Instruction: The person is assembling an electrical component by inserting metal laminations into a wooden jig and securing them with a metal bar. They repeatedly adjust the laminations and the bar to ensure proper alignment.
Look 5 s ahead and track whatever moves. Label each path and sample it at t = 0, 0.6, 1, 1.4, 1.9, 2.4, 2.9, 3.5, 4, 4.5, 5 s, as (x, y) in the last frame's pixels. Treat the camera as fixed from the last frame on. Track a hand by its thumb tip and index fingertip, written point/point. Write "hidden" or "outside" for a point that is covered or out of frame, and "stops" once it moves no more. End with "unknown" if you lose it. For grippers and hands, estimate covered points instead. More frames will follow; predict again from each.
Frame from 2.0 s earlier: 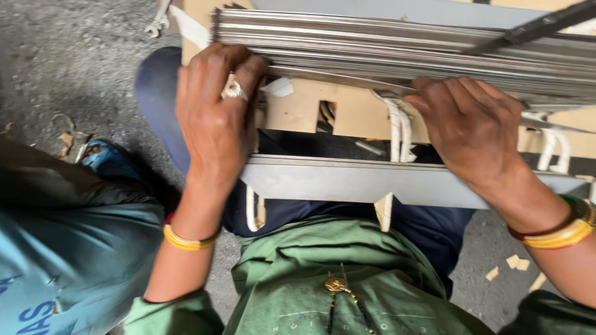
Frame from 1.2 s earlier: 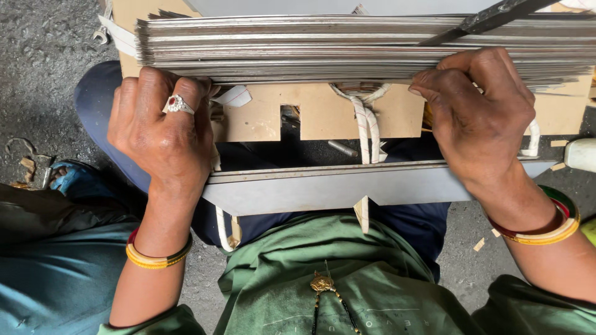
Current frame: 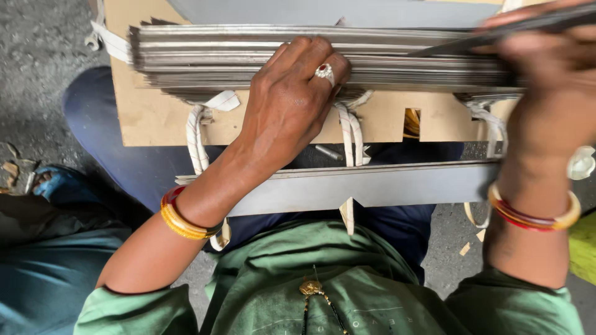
dark flat metal bar: (517, 28) (489, 117) (481, 137) (442, 32) (454, 25) stops
thin grey metal lamination: (359, 85) (366, 83) (360, 87) (342, 89) (340, 87) (339, 87) (346, 86) (349, 92) (349, 92) hidden hidden
thin grey metal lamination: (349, 185) (349, 185) (349, 185) (349, 185) (349, 185) (349, 185) (349, 185) (350, 182) (352, 179) (347, 184) (375, 145)
left hand: (330, 85)/(337, 74) (334, 86)/(336, 76) (324, 88)/(331, 80) (292, 95)/(301, 80) (220, 109)/(227, 99) (230, 106)/(231, 91) (231, 95)/(238, 95) (339, 218)/(333, 164) (339, 203)/(333, 166) (330, 199)/(331, 182) (332, 157)/(355, 140)
right hand: (475, 45)/(501, 32) (458, 108)/(479, 108) (453, 130)/(453, 128) (472, 23)/(477, 5) (465, 106)/(448, 96) (478, 112)/(452, 98) (477, 108)/(454, 98) (367, 208)/(378, 165) (365, 193)/(375, 162) (370, 197)/(377, 179) (537, 126)/(527, 120)

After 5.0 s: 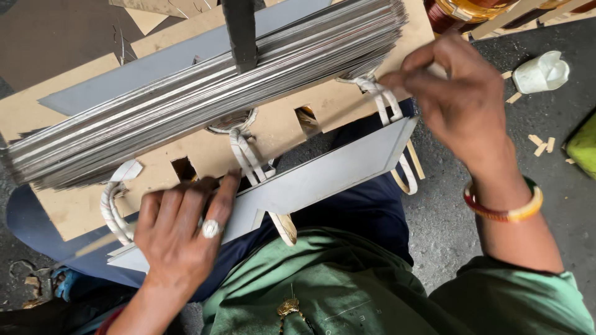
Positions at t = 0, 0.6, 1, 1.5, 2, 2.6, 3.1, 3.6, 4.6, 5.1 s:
thin grey metal lamination: (265, 159) (248, 121) (240, 122) (235, 121) (240, 140) (246, 117) (251, 108) (253, 109) stops
left hand: (225, 188)/(232, 166) (185, 166)/(204, 129) (176, 170)/(191, 132) (188, 163)/(193, 135) (190, 186)/(196, 156) (194, 164)/(209, 125) (216, 136)/(228, 110) (219, 145)/(232, 111) (189, 136)/(185, 133) (203, 144)/(195, 138)
right hand: (410, 79)/(393, 79) (417, 45)/(421, 43) (358, 108)/(364, 60) (357, 107)/(347, 68) (342, 121)/(346, 71) (401, 51)/(415, 35) (418, 36)/(406, 35) (420, 36)/(412, 34) (435, 61)/(419, 49) (446, 64)/(426, 49)

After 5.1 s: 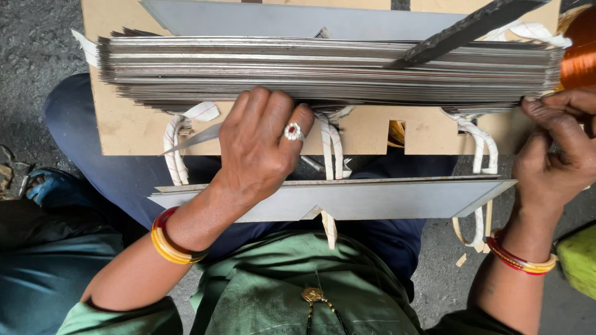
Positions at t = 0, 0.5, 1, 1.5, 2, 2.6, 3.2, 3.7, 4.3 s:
thin grey metal lamination: (340, 105) (332, 100) (325, 98) (322, 99) stops
left hand: (303, 119)/(303, 111) (286, 109)/(291, 89) (212, 115)/(215, 104) (205, 122)/(208, 111) (212, 113)/(211, 108) (314, 223)/(300, 180) (313, 222)/(297, 179) (315, 220)/(291, 179) (317, 230)/(295, 179)
right hand: (538, 137)/(530, 115) (551, 131)/(541, 109) (482, 129)/(458, 108) (464, 128)/(443, 115) (453, 128)/(430, 111) (332, 224)/(340, 182) (338, 214)/(345, 178) (334, 212)/(343, 174) (336, 215)/(340, 180)

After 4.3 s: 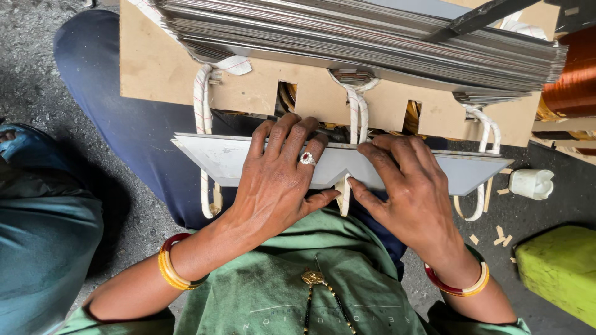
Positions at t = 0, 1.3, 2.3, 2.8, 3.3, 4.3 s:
thin grey metal lamination: (343, 163) (343, 160) (343, 147) (364, 157) (327, 138) (325, 158)
left hand: (333, 195)/(321, 140) (319, 186)/(313, 138) (275, 150)/(274, 137) unknown
right hand: (353, 181)/(363, 146) (351, 174)/(356, 135) (325, 176)/(334, 161) (312, 194)/(319, 184) (331, 210)/(336, 179) (363, 189)/(360, 160)

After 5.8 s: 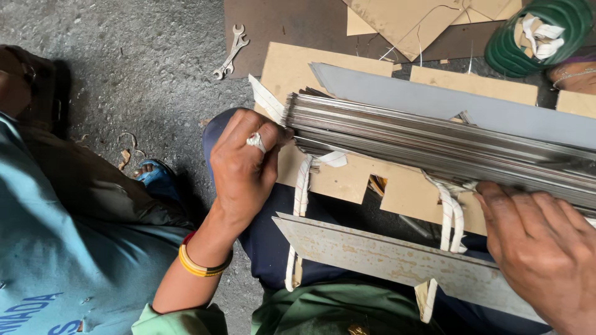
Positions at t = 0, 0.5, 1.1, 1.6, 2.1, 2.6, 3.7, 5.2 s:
thin grey metal lamination: (428, 177) (452, 177) (449, 176) (443, 176) (448, 178) (448, 176) hidden hidden
rust-speckled metal lamination: (428, 267) (428, 267) (428, 267) (428, 267) (428, 267) (428, 267) (422, 260) (469, 194)
left hand: (280, 144)/(285, 135) (275, 150)/(270, 150) (349, 157)/(353, 146) (344, 162)/(348, 159) (344, 171)/(353, 164) (361, 166)/(360, 168) (386, 267)/(418, 255) (470, 198)/(502, 191)
right hand: (491, 210)/(492, 191) (506, 195)/(516, 180) (502, 194)/(515, 203) (521, 200)/(513, 196) (523, 196)/(523, 204) (526, 200)/(523, 195) (484, 300)/(483, 275) outside

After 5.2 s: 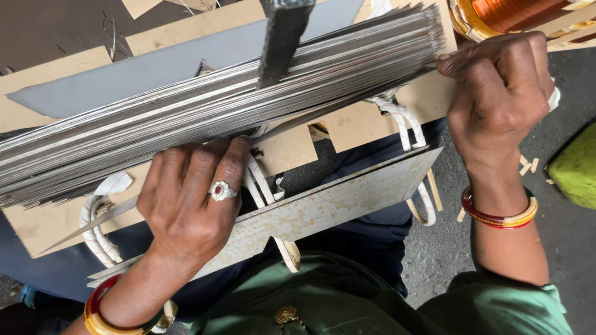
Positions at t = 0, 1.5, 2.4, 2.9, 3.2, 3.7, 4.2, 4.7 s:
rust-speckled metal lamination: (261, 139) (270, 137) (247, 131) (249, 131) (244, 127) (231, 134) stops
left hand: (233, 154)/(240, 134) (250, 152)/(255, 136) (210, 151)/(204, 140) (206, 152)/(202, 138) (201, 145)/(204, 132) (116, 179)/(112, 167) (116, 182)/(115, 180) (115, 190)/(110, 181)
right hand: (473, 77)/(453, 70) (477, 74)/(466, 70) (466, 81)/(447, 77) (461, 86)/(443, 77) (464, 90)/(443, 78) (421, 97)/(399, 89) (408, 106)/(385, 97) (408, 102)/(382, 101)

